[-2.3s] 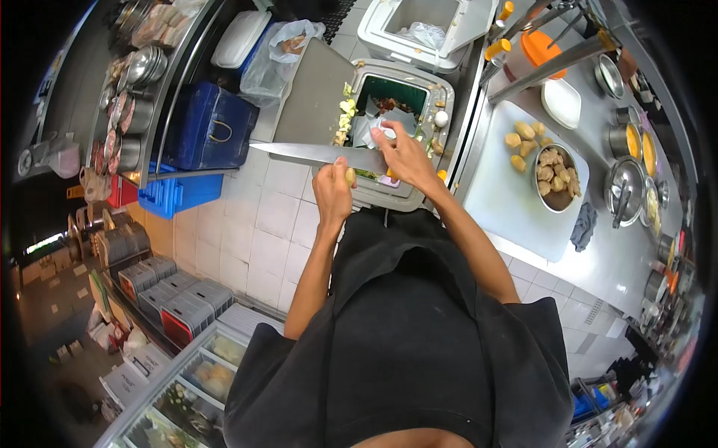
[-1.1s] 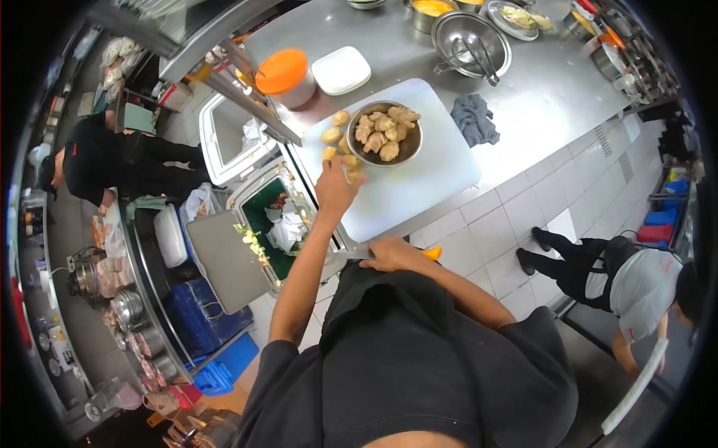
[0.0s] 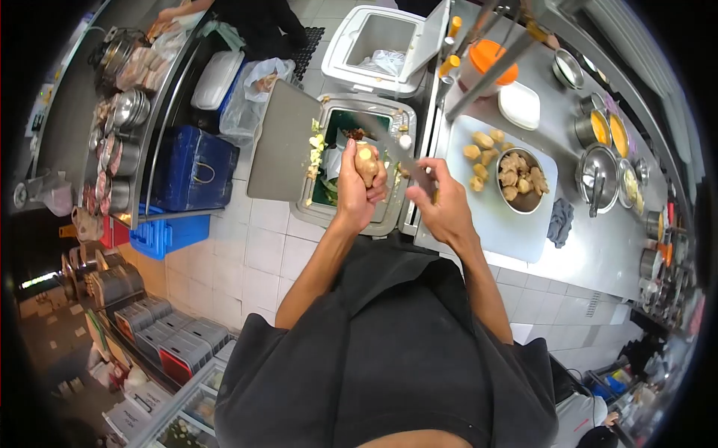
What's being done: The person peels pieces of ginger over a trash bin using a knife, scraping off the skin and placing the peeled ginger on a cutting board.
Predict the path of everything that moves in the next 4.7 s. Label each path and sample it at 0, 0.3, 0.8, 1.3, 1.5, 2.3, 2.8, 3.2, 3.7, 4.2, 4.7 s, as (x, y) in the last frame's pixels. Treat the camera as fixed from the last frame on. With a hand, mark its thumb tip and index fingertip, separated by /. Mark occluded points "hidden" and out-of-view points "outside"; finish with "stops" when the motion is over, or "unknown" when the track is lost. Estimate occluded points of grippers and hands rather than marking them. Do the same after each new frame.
large knife with yellow handle: (401, 156) (335, 174) (348, 154) (315, 170) (315, 167) (350, 127) (316, 170) (315, 186) (312, 191) (318, 196) (357, 174)
knobby ginger piece: (366, 162) (342, 154) (330, 156) (340, 152) (338, 155) (323, 165) (334, 161) (335, 168) (338, 172) (333, 173) (344, 211)
left hand: (348, 138)/(378, 155) (319, 136)/(342, 144) (310, 135)/(345, 154) (335, 161)/(325, 140) (340, 166)/(335, 147) (305, 145)/(326, 152) (301, 157)/(328, 149) (328, 158)/(343, 162) (339, 171)/(340, 169) (341, 175)/(339, 173) (340, 189)/(348, 206)
right hand: (405, 182)/(423, 165) (332, 193)/(357, 138) (330, 171)/(352, 124) (313, 185)/(332, 124) (317, 183)/(337, 140) (357, 127)/(370, 118) (312, 181)/(336, 139) (313, 197)/(336, 154) (312, 201)/(334, 163) (321, 199)/(344, 166) (375, 169)/(382, 149)

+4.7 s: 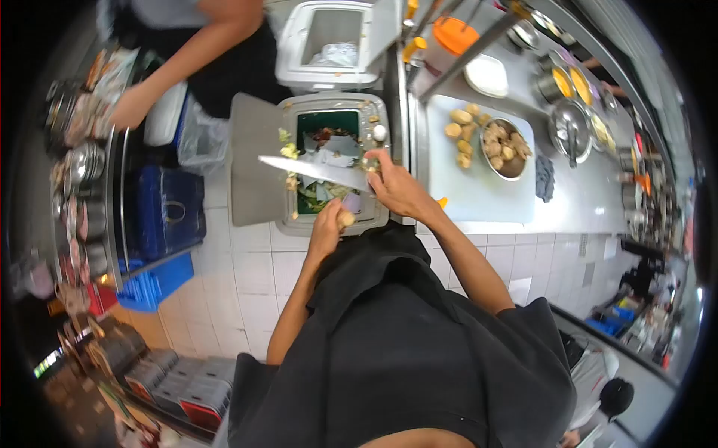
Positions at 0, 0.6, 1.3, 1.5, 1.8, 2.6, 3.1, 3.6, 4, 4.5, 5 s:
large knife with yellow handle: (348, 177) (466, 189) (491, 187) (491, 187) (491, 187) (491, 187) (491, 187) (491, 187) (491, 187) (491, 187) (486, 183)
knobby ginger piece: (344, 218) (397, 198) (447, 188) (458, 186) (458, 185) hidden hidden hidden hidden (447, 183) (391, 196)
left hand: (335, 196)/(346, 212) (410, 195)/(403, 192) (472, 192)/(461, 172) (471, 193)/(456, 183) (467, 192)/(454, 183) (454, 184)/(446, 181) (449, 181)/(442, 178) (445, 176)/(439, 175) (449, 179)/(444, 177) (463, 180)/(459, 184) (388, 183)/(391, 184)
right hand: (371, 169)/(373, 146) (475, 185)/(489, 178) (641, 374)/(651, 364) (656, 360)/(665, 350) (542, 179)/(542, 174) (493, 173)/(495, 172) (497, 175)/(498, 173) (495, 167)/(495, 165) (516, 157)/(514, 151) unknown

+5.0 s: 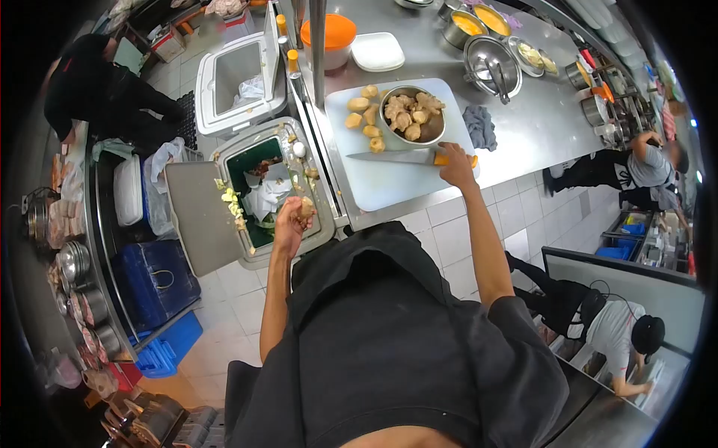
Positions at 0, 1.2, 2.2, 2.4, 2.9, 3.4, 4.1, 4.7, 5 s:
large knife with yellow handle: (414, 157) (277, 165) (242, 229) (239, 230) (238, 232) (222, 215) (225, 211) (230, 157) (241, 176)
knobby ginger piece: (305, 208) (266, 210) (255, 204) (249, 205) (249, 202) (231, 196) (240, 192) (246, 210) (236, 216)
left hand: (297, 198)/(302, 197) (251, 208)/(258, 204) (249, 202)/(253, 197) (241, 205)/(249, 197) (239, 204)/(248, 193) (223, 199)/(231, 188) (239, 197)/(247, 191) (228, 204)/(247, 205) (225, 208)/(239, 210)
right hand: (447, 165)/(441, 140) (265, 200)/(272, 189) (244, 242)/(236, 188) (239, 242)/(231, 188) (239, 239)/(227, 192) (222, 232)/(218, 185) (222, 226)/(224, 191) (224, 168)/(236, 175) (234, 176)/(252, 164)

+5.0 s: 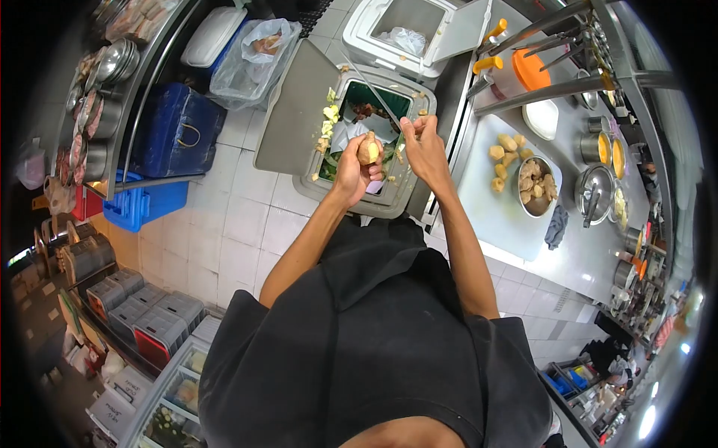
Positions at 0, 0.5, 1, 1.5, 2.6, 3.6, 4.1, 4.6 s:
large knife with yellow handle: (393, 116) (360, 160) (355, 161) (359, 138) (353, 168) (353, 146) (356, 157) (354, 164)
knobby ginger piece: (369, 149) (378, 145) (379, 146) (392, 142) (375, 147) (381, 142) (373, 139) (374, 144)
left hand: (361, 132)/(378, 147) (372, 143)/(375, 131) (376, 145)/(371, 138) (379, 138)/(381, 149) (370, 133)/(383, 134) (382, 142)/(382, 138) (360, 119)/(385, 131) (380, 137)/(384, 131)
right hand: (403, 116)/(415, 118) (365, 177)/(386, 127) (365, 172)/(386, 135) (369, 148)/(394, 132) (361, 183)/(374, 134) (365, 163)/(385, 126) (366, 174)/(390, 120) (361, 178)/(381, 130)

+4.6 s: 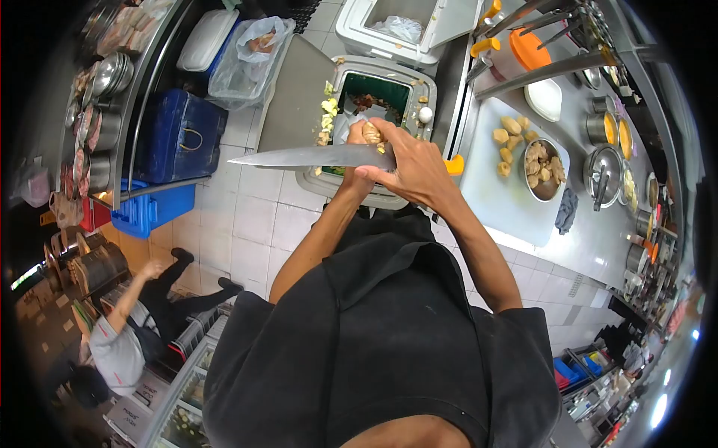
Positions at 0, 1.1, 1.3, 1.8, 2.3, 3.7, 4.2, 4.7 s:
large knife with yellow handle: (350, 156) (363, 107) (371, 110) (364, 124) (356, 137) (340, 153) (340, 150) (341, 143)
knobby ginger piece: (371, 134) (358, 144) (360, 145) (347, 151) (353, 153) (362, 135) (360, 132) (361, 125)
left hand: (377, 127)/(381, 120) (344, 120)/(365, 147) (348, 123)/(365, 138) (335, 130)/(358, 146) (351, 129)/(357, 154) (356, 138)/(371, 119) (359, 138)/(374, 114) (361, 131)/(369, 102)
right hand: (358, 170)/(376, 120) (382, 110)/(394, 98) (399, 106)/(412, 100) (392, 126)/(396, 94) (389, 124)/(406, 93) (358, 167)/(371, 122) (357, 166)/(374, 123) (356, 161)/(364, 110)

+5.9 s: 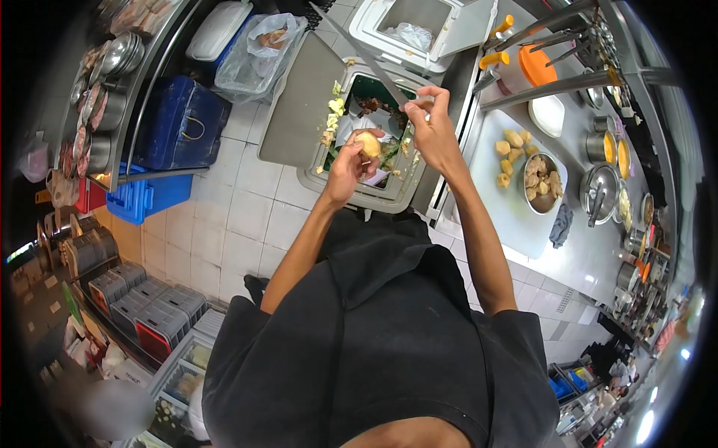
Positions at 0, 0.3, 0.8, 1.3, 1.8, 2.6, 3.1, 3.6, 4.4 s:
large knife with yellow handle: (392, 86) (381, 110) (360, 154) (360, 154) (362, 159) (363, 159) (361, 160) (360, 163) (374, 109)
knobby ginger piece: (368, 144) (374, 145) (381, 137) (380, 135) (380, 134) (383, 126) (384, 129) (391, 132) (388, 147)
left hand: (359, 141)/(379, 133) (368, 143)/(381, 128) (370, 152)/(378, 130) (376, 146)/(380, 126) (369, 138)/(384, 120) (374, 128)/(387, 114) (373, 128)/(389, 116) (386, 135)/(399, 120) (377, 143)/(389, 132)
right hand: (411, 99)/(417, 93) (402, 113)/(417, 99) (371, 176)/(389, 123) (374, 173)/(390, 124) (373, 173)/(387, 112) (383, 172)/(389, 98) (375, 179)/(382, 103) (381, 177)/(393, 118) (387, 128)/(406, 98)

